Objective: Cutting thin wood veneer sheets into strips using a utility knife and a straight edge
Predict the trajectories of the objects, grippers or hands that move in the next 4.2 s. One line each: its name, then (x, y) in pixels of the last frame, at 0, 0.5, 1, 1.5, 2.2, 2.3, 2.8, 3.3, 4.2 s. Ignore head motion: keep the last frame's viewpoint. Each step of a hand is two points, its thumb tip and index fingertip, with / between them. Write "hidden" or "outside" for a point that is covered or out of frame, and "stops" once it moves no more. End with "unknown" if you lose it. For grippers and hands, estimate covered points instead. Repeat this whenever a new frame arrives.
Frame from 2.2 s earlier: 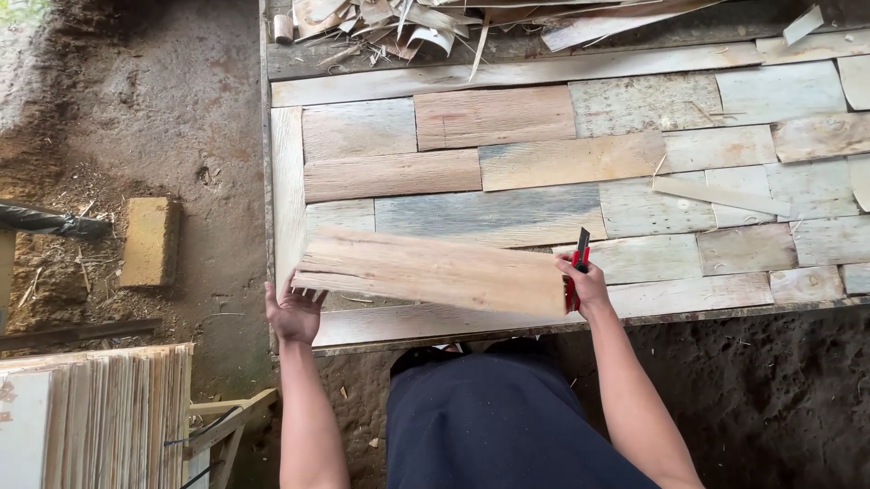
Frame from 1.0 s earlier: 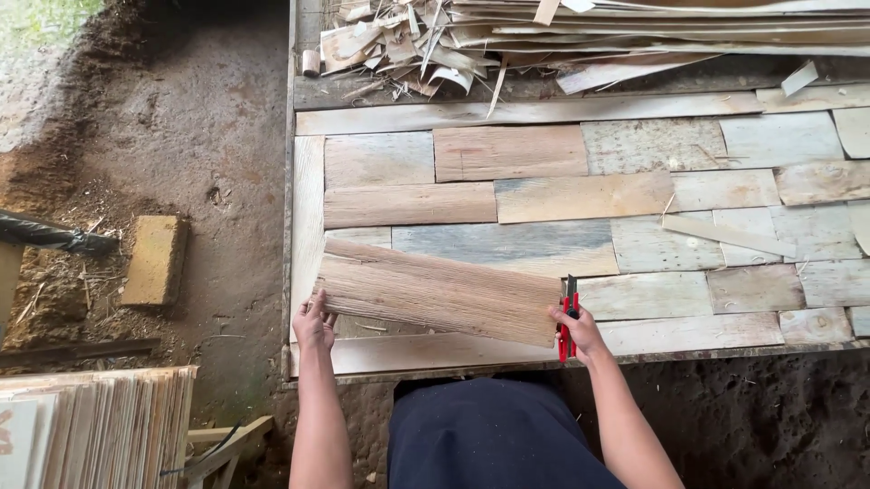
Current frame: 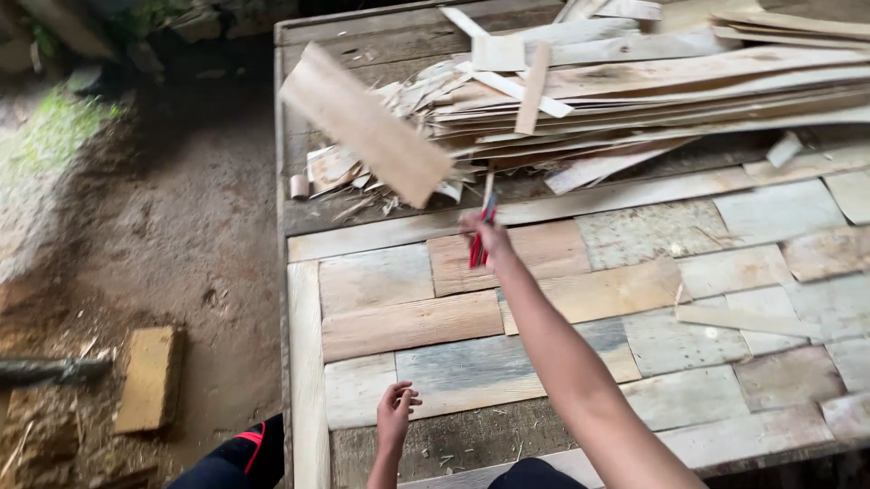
short pinkish-brown veneer piece: (364, 125) (359, 142) stops
red utility knife: (483, 231) (621, 437) outside outside (780, 390) (785, 379) (836, 255) (760, 75) (745, 86)
long pinkish veneer sheet with dark stains: (639, 75) (639, 75) (639, 75) (639, 75) (639, 75) (639, 75) (639, 75) (639, 75) (672, 81)
left hand: (409, 392)/(413, 384) (504, 402)/(511, 397) (594, 408)/(590, 376) (588, 411)/(575, 377) (618, 347)/(621, 336) (636, 321)/(641, 312) (679, 223)/(678, 205) (675, 216)/(675, 197) (673, 217)/(673, 197)
right hand: (463, 218)/(466, 216) (618, 410)/(608, 415) (736, 474)/(727, 475) (766, 472)/(761, 479) (767, 375)/(761, 382) (771, 366)/(764, 373) (813, 248)/(809, 251) (760, 76)/(750, 72) (733, 92)/(734, 83)

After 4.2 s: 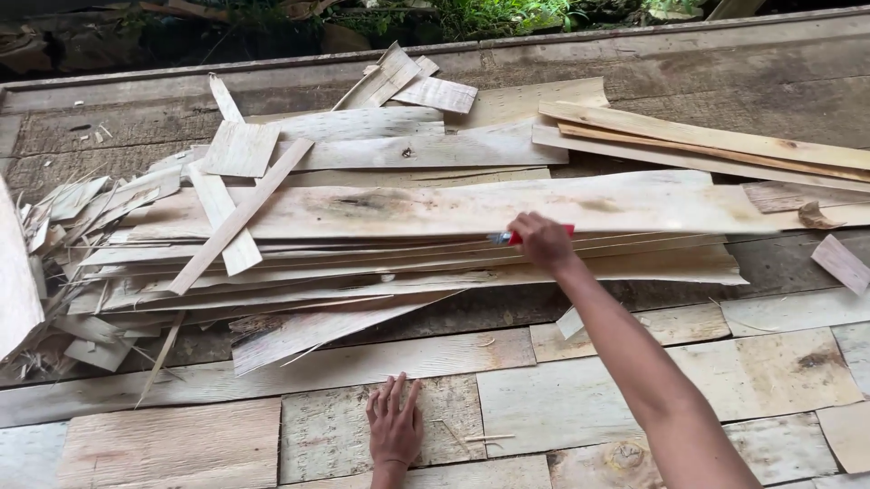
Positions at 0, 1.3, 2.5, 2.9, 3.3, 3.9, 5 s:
red utility knife: (527, 235) (505, 198) (504, 204) (500, 238) (495, 209) (505, 244) (530, 403)
long pinkish veneer sheet with dark stains: (455, 209) (436, 155) (439, 156) stops
bunch of long pale veneer sheets: (421, 253) (418, 197) (423, 201) (430, 220) (424, 201) (426, 206) (430, 219)
right hand: (515, 239)/(513, 230) (493, 193)/(486, 192) (498, 199)/(493, 191) (481, 256)/(484, 230) (482, 207)/(493, 206) (483, 253)/(487, 230) (514, 390)/(517, 390)

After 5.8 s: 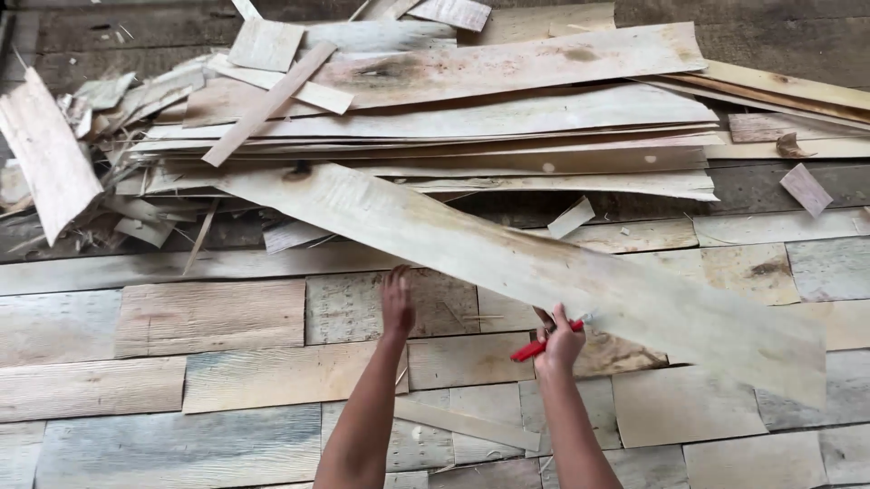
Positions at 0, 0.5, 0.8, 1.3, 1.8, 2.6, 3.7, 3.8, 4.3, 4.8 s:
red utility knife: (546, 341) (592, 460) (569, 487) outside outside outside (415, 398) (416, 404) (466, 326) (481, 311)
long pale veneer strip with a knot: (523, 269) (533, 362) (470, 407) outside outside outside outside outside outside outside
left hand: (406, 280)/(413, 266) (379, 356)/(383, 370) (318, 450)/(326, 453) outside outside outside outside outside outside outside
right hand: (558, 305)/(562, 314) (603, 416)/(603, 425) (564, 440)/(566, 441) outside outside outside (399, 385)/(402, 394) (400, 386)/(404, 394) (451, 326)/(458, 328) (473, 315)/(474, 319)

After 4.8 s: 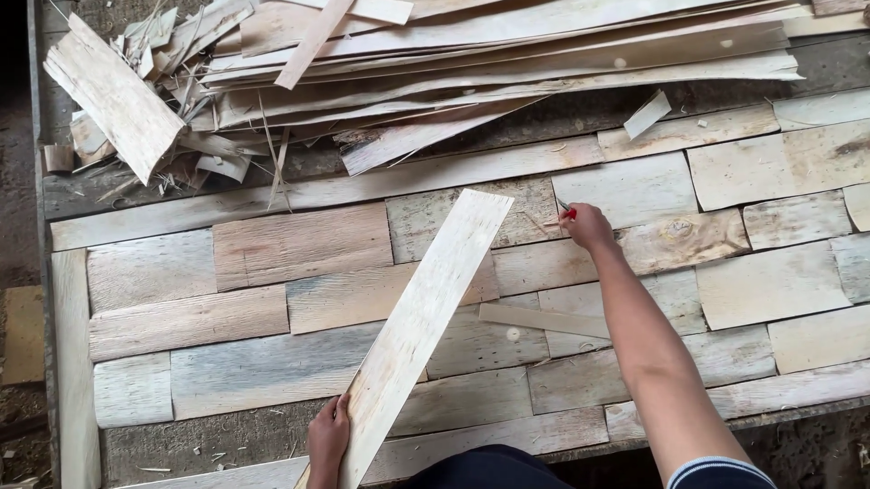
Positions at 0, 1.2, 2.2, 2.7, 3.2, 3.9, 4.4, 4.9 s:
red utility knife: (570, 213) (545, 213) (639, 263) (630, 306) (626, 312) (627, 311) (624, 317) (596, 328)
left hand: (345, 395)/(342, 396) (348, 395)/(352, 400) (347, 387)/(350, 392) (347, 391)/(345, 393) (348, 395)/(348, 397) (351, 397)/(349, 399) (351, 400)/(352, 402) (350, 417)/(345, 412)
right hand: (562, 218)/(562, 222) (534, 219)/(542, 221) (622, 261)/(623, 262) (616, 284)/(617, 285) (617, 287)/(620, 283) (619, 282)/(626, 283) (612, 290)/(624, 288) (578, 336)/(588, 321)

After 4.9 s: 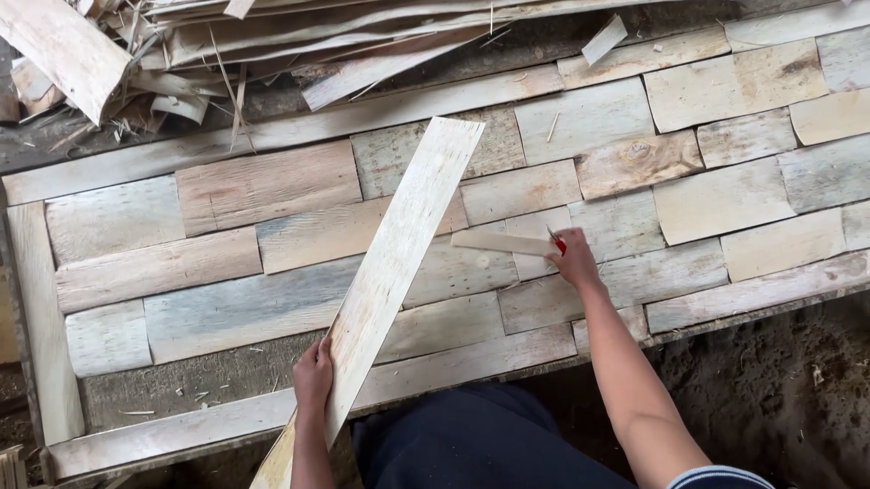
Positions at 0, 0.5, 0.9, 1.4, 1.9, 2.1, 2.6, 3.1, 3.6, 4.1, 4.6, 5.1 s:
red utility knife: (560, 244) (568, 263) (537, 277) (520, 280) (528, 279) (526, 277) (526, 271) (522, 275) (512, 275) (519, 281) (546, 283) (591, 287)
long pale veneer strip with a knot: (356, 342) (352, 365) (352, 374) (350, 377) (351, 375) (352, 375) (352, 374) (353, 374) (355, 374) (356, 374) (363, 370) (369, 363)
left hand: (326, 339)/(323, 339) (323, 365)/(326, 363) (323, 373)/(327, 373) (324, 377)/(329, 376) (324, 376)/(327, 373) (325, 375)/(333, 379) (324, 376)/(328, 375) (325, 375)/(328, 374) (326, 374)/(336, 379) (328, 375)/(332, 374) (337, 370)/(340, 368) (342, 366)/(343, 367)
right hand: (543, 253)/(552, 239) (553, 264)/(558, 269) (523, 281)/(524, 283) (516, 287)/(517, 291) (527, 286)/(528, 291) (522, 280)/(529, 292) (521, 278)/(529, 287) (515, 282)/(525, 291) (498, 284)/(503, 285) (499, 271)/(503, 275) (538, 286)/(541, 286) (577, 275)/(581, 280)

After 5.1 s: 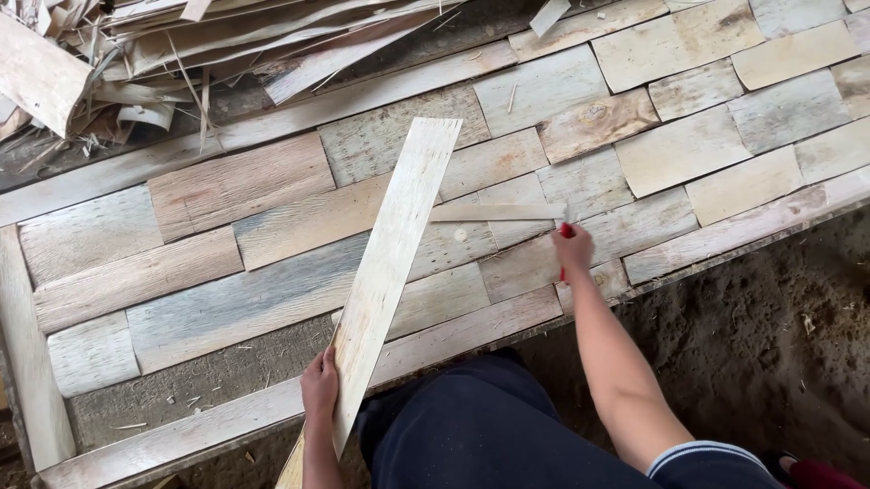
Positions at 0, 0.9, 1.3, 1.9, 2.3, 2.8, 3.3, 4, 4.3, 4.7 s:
red utility knife: (565, 244) (588, 242) (606, 202) (536, 249) (526, 251) (507, 294) (390, 344) (349, 360) stops
long pale veneer strip with a knot: (357, 342) (357, 333) (356, 336) (320, 409) (249, 465) (215, 444) (38, 482) (8, 466) (14, 467) (27, 465)
left hand: (331, 347)/(333, 351) (332, 334)/(334, 340) (331, 336)/(329, 338) (318, 348)/(317, 366) (293, 376)/(290, 388) (251, 386)/(246, 394) (132, 403)/(123, 411) (106, 396)/(99, 400) (117, 394)/(109, 397) (120, 393)/(112, 398)
right hand: (552, 236)/(555, 239) (575, 230)/(579, 232) (607, 174)/(599, 182) (537, 215)/(522, 225) (499, 245)/(509, 236) (482, 288)/(489, 283) (372, 354)/(380, 350) (333, 372)/(339, 360) stops

